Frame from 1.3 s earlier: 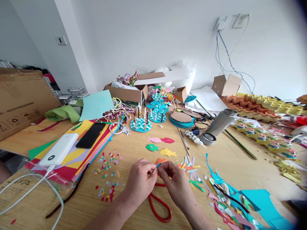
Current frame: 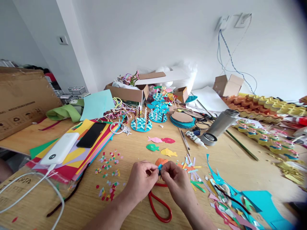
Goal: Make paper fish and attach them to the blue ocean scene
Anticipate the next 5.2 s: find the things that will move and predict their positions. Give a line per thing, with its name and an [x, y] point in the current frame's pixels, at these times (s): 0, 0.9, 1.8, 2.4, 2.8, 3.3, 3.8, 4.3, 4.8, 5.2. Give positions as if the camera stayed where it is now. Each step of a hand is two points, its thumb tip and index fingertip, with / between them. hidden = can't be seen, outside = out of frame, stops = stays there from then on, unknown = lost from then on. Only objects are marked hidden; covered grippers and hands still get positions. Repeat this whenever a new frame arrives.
blue paper fish: [160, 168] [152, 160] [140, 147] [141, 148] [141, 148] [143, 149] [149, 154] [145, 153] [153, 148] [155, 159]
small white paper scrap: hidden hidden [174, 200] [217, 226] [215, 226] [215, 226] hidden hidden hidden hidden
left hand: [157, 170]/[162, 177] [151, 158]/[152, 161] [139, 148]/[138, 148] [139, 148]/[139, 148] [139, 148]/[139, 149] [140, 148]/[141, 150] [148, 152]/[149, 154] [145, 151]/[146, 154] [144, 149]/[147, 151] [152, 156]/[150, 163]
right hand: [162, 171]/[164, 176] [166, 169]/[168, 173] [197, 209]/[183, 201] [220, 228]/outside [144, 223]/[142, 202] [143, 190]/[138, 192] [154, 155]/[155, 155] [148, 152]/[150, 158] [160, 152]/[158, 154] [168, 171]/[159, 163]

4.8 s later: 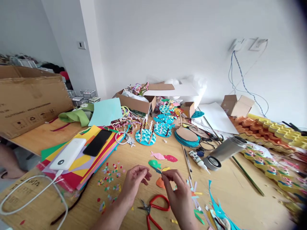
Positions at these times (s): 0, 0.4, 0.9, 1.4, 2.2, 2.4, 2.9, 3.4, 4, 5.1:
blue paper fish: [157, 170] [158, 181] [158, 179] [166, 172] [168, 147] [169, 147] [166, 137] [167, 136] [157, 132] [144, 134]
left hand: [148, 169]/[151, 171] [155, 178]/[153, 184] [154, 178]/[152, 184] [152, 172]/[151, 178] [150, 171]/[149, 170] [150, 170]/[148, 169] [150, 168]/[148, 168] [150, 151]/[148, 149] [141, 129]/[141, 125] [139, 138]/[142, 129]
right hand: [164, 176]/[162, 177] [170, 196]/[162, 187] [165, 182]/[163, 183] [171, 174]/[170, 179] [172, 150]/[171, 154] [173, 149]/[172, 153] [170, 138]/[170, 142] [170, 137]/[170, 140] [160, 133]/[161, 137] [150, 136]/[146, 134]

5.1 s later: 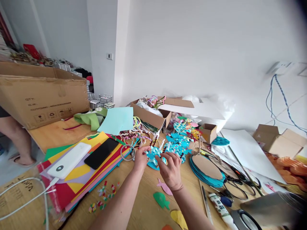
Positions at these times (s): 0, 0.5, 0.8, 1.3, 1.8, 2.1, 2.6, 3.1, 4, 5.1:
left hand: [146, 157]/[151, 147] [149, 155]/[152, 147] [151, 154]/[152, 148] [152, 155]/[152, 148] [151, 156]/[152, 149] [152, 155]/[152, 149] [153, 153]/[152, 148] [153, 152]/[152, 149] [153, 152]/[151, 150] [154, 155]/[150, 145]
right hand: [161, 160]/[155, 157] [157, 154]/[155, 153] [156, 151]/[155, 152] [157, 151]/[156, 152] [158, 160]/[151, 156] [157, 153]/[155, 153] [157, 151]/[155, 152] [156, 150]/[155, 152] [154, 149]/[153, 147] [154, 150]/[152, 150]

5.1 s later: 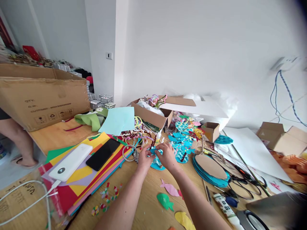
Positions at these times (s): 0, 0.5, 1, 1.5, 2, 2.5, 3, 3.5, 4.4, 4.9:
orange paper fish: [172, 229] [172, 229] [172, 229] [172, 229] [172, 229] [172, 229] [172, 229] [172, 229] [179, 220] [180, 189]
right hand: [156, 150]/[155, 150] [158, 150]/[155, 148] [163, 148]/[162, 145] [209, 174]/[205, 169] outside/[256, 217] outside/[250, 218] outside/[189, 223] outside [189, 220]/[186, 228] [190, 188]/[187, 197]

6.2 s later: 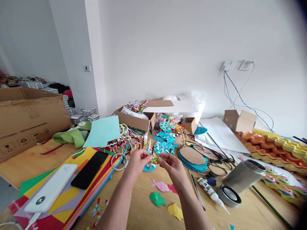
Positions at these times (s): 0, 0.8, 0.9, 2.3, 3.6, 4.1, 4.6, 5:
left hand: [154, 156]/[151, 158] [159, 161]/[152, 154] [158, 161]/[152, 153] [151, 153]/[150, 153] [151, 161]/[151, 151] stops
right hand: [158, 157]/[160, 156] [161, 156]/[162, 155] [162, 155]/[163, 155] [163, 161]/[156, 157] [156, 159]/[155, 160] stops

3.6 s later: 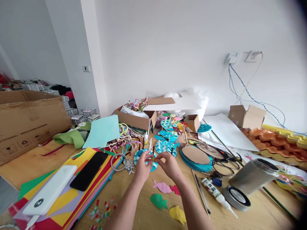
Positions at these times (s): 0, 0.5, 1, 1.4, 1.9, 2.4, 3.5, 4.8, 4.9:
left hand: [152, 162]/[151, 151] [153, 161]/[151, 151] [152, 161]/[150, 151] [151, 161]/[150, 151] [151, 161]/[150, 151] [152, 161]/[150, 151] [152, 160]/[150, 151] [133, 150]/[138, 147] [127, 149]/[133, 146]
right hand: [157, 159]/[156, 161] [155, 159]/[155, 160] [155, 158]/[155, 160] [154, 158]/[155, 160] [153, 158]/[151, 157] [154, 157]/[153, 159] [153, 157]/[152, 153] [172, 146]/[169, 149] [174, 146]/[171, 149]

